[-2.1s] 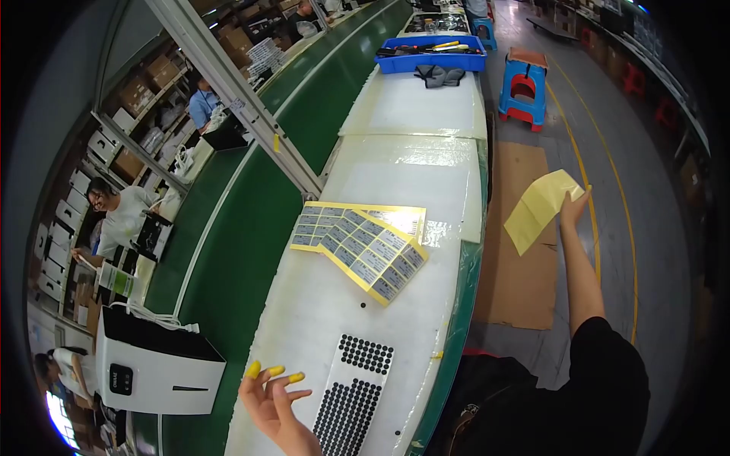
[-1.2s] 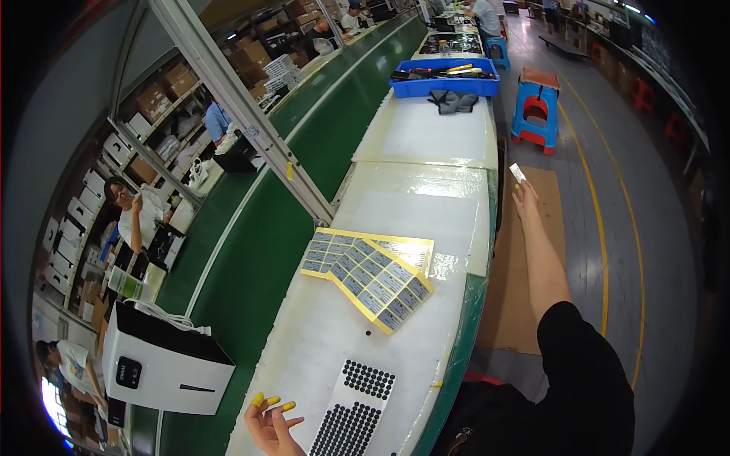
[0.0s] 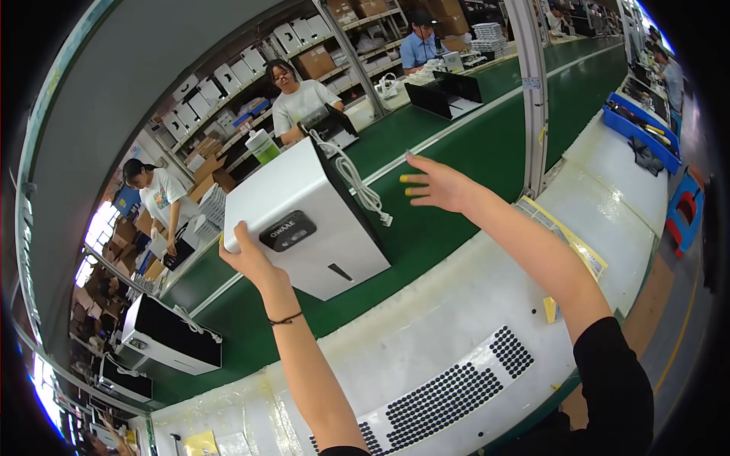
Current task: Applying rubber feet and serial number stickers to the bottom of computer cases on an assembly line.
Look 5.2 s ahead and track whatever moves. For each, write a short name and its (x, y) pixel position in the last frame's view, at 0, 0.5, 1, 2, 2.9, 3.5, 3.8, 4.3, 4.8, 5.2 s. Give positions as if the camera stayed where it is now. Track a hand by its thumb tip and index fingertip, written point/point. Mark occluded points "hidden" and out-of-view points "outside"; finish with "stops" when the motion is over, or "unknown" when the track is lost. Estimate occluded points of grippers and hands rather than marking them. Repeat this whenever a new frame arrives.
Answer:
white and black case: (308, 222) (375, 226) (406, 291) (382, 370) (370, 450) (350, 440) (342, 440) (327, 429) (338, 425) (302, 366)
silver serial label: (409, 155) hidden hidden (345, 156) (443, 425) (419, 436) (411, 438) (382, 432) (356, 426) (257, 321)
left hand: (241, 222)/(228, 232) (306, 249)/(263, 222) (329, 303)/(344, 290) outside/(273, 425) outside outside outside outside outside outside/(175, 404)
right hand: (407, 157)/(410, 158) (441, 175)/(416, 193) (472, 237)/(439, 264) (373, 202)/(350, 179) outside outside outside outside (282, 434)/(186, 407) outside/(368, 400)

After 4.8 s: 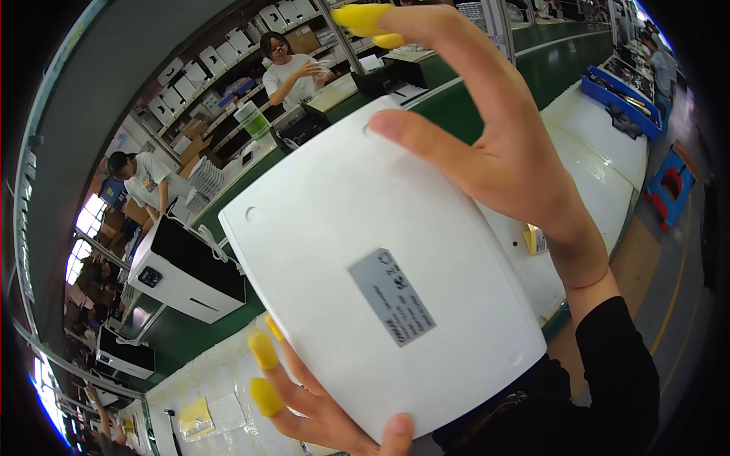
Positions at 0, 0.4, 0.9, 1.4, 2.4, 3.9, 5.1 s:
white and black case: (382, 274) (335, 241) (316, 231) (297, 254) stops
silver serial label: (391, 298) (290, 213) (265, 183) (245, 208) stops
black rubber foot: hidden hidden hidden hidden hidden (258, 370) (242, 296)
left hand: (388, 425)/(232, 381) (277, 340)/(205, 274) (249, 273)/(207, 221) (245, 319)/(220, 291) (353, 376)/(345, 359) (255, 374)/(196, 370) (246, 335)/(231, 316)
right hand: (391, 131)/(356, 58) (456, 337)/(418, 207) (368, 232)/(361, 143) (423, 229)/(425, 194) (470, 323)/(460, 320) (349, 226)/(338, 214) (277, 145)/(282, 133)

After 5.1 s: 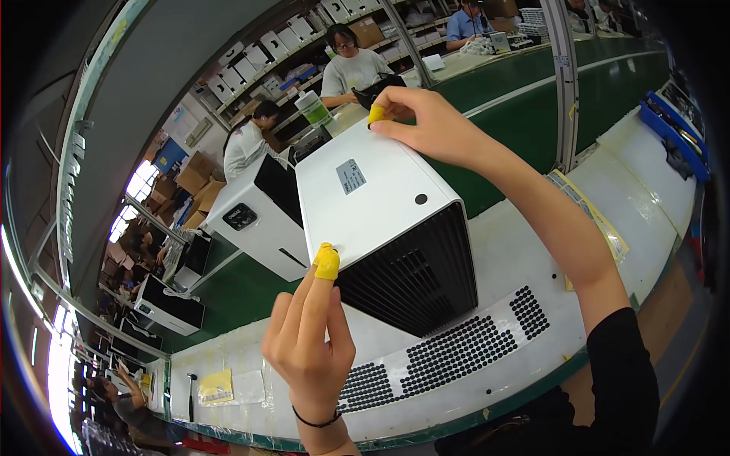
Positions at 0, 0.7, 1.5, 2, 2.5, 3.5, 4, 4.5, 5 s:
white and black case: (386, 228) (386, 228) (387, 228) (392, 226) (391, 229) (381, 240) (390, 241) (399, 218) (440, 125)
silver serial label: (350, 176) (350, 176) (355, 184) (357, 192) (356, 193) (339, 204) (350, 199) (360, 158) (421, 62)
black rubber foot: (421, 198) (421, 198) (428, 211) (430, 221) (429, 222) (407, 236) (422, 229) (435, 156) hidden
black rubber foot: (370, 125) (363, 130) (364, 133) (365, 137) (365, 137) (354, 143) (363, 140) (364, 122) hidden
black rubber foot: (334, 250) (339, 259) (342, 273) (338, 287) (335, 288) (312, 294) (325, 288) (348, 219) hidden
black rubber foot: hidden hidden (291, 205) (312, 171) hidden hidden hidden hidden hidden
left hand: (326, 288)/(322, 265) (336, 293)/(325, 274) (287, 211)/(247, 197) (304, 172)/(275, 159) (300, 187)/(298, 177) (304, 171)/(302, 155) (310, 173)/(308, 155) (314, 202)/(305, 192) (340, 246)/(326, 229)
right hand: (377, 131)/(379, 122) (372, 127)/(372, 121) (364, 132)/(360, 128) (367, 132)/(358, 132) (368, 134)/(358, 136) (446, 232)/(445, 225) (448, 197)/(446, 174) (441, 212)/(452, 125) (439, 98)/(461, 64)

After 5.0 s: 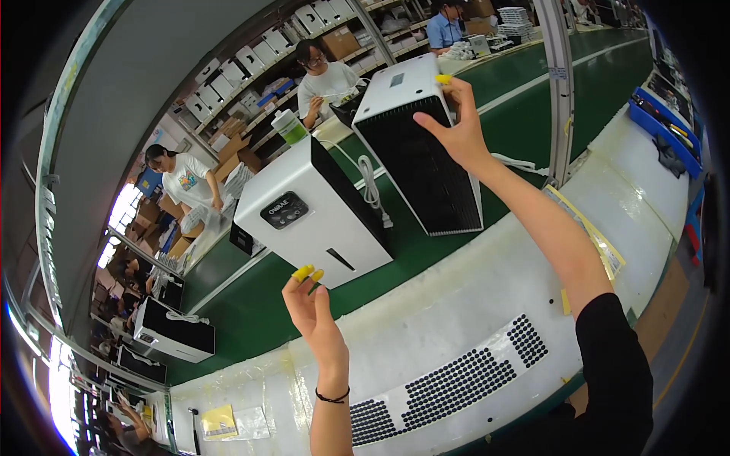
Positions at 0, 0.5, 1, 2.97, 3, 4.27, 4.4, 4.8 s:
white and black case: (420, 148) (426, 124) (513, 134) stops
white and black case: (314, 217) (319, 204) (323, 199) (402, 344) stops
yellow sheet of silver labels: (593, 245) (593, 245) (593, 245) (593, 245) (593, 245) (541, 326) (540, 324) (557, 336)
silver serial label: (397, 80) (416, 72) (419, 71) hidden hidden hidden hidden hidden
left hand: (320, 289)/(303, 272) (250, 211)/(234, 223) (249, 213)/(241, 214) (428, 449)/outside (435, 455)/outside (545, 379)/(497, 341) (541, 379)/(493, 335) (544, 386)/(506, 354)
right hand: (418, 120)/(441, 80) (417, 112)/(443, 79) (440, 162)/(437, 182) (599, 265)/(612, 243) (603, 270)/(616, 249) (564, 365)/(566, 364) (559, 367)/(559, 372) (577, 397)/(595, 383)

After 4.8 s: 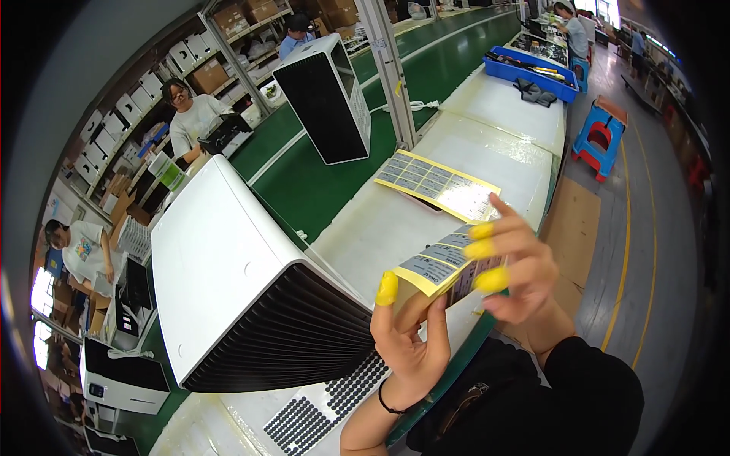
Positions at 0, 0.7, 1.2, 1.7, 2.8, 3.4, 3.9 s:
yellow sheet of silver labels: (443, 262) (455, 225) (449, 268) (432, 309) (435, 261) (442, 264) (412, 209)
silver serial label: hidden hidden hidden hidden (398, 328) (428, 265) (426, 184)
left hand: (437, 303)/(368, 279) (483, 343)/(519, 309) (410, 322)/(362, 287) (415, 333)/(386, 307) (406, 326)/(376, 297) (417, 271)/(387, 237) (401, 205)/(365, 193)
right hand: (473, 296)/(478, 272) (503, 218)/(490, 153) (474, 289)/(502, 183) (417, 321)/(432, 308) (406, 325)/(397, 316) (439, 264)/(436, 254) (439, 178)/(434, 169)

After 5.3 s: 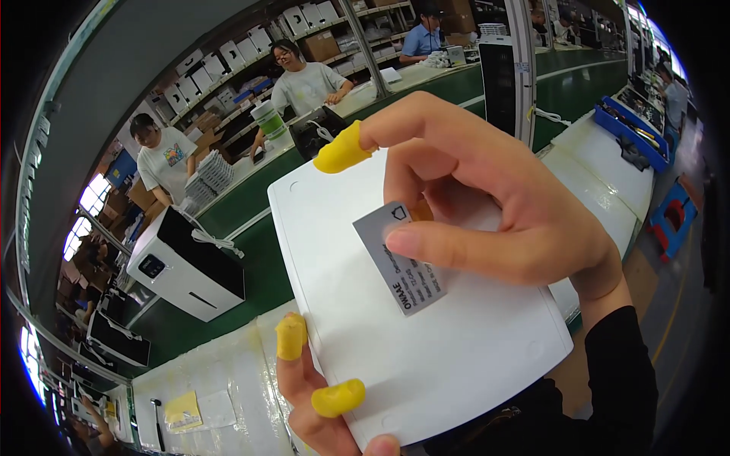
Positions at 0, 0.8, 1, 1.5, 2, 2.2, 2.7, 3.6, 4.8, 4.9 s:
white and black case: (411, 296) (414, 297) (412, 298) (413, 299) (408, 302) (408, 301) (413, 303) (373, 251) stops
silver serial label: (399, 259) (417, 281) (416, 285) (414, 288) (407, 290) (421, 315) (424, 327) (330, 183) stops
left hand: (397, 419)/(347, 412) (406, 414)/outside (416, 406)/outside (387, 450)/(331, 438) (389, 411)/outside (422, 439)/outside (414, 444)/outside (295, 359)/(236, 326) (368, 390)/(364, 376) (364, 391)/(358, 376)
right hand: (408, 251)/(349, 158) (423, 284)/(367, 190) (420, 283)/(362, 198) (415, 285)/(354, 215) (407, 290)/(345, 234) (410, 297)/(346, 266) (430, 380)/(346, 337) (484, 338)/(475, 332) (456, 250)/(465, 224) (441, 256)/(446, 231)

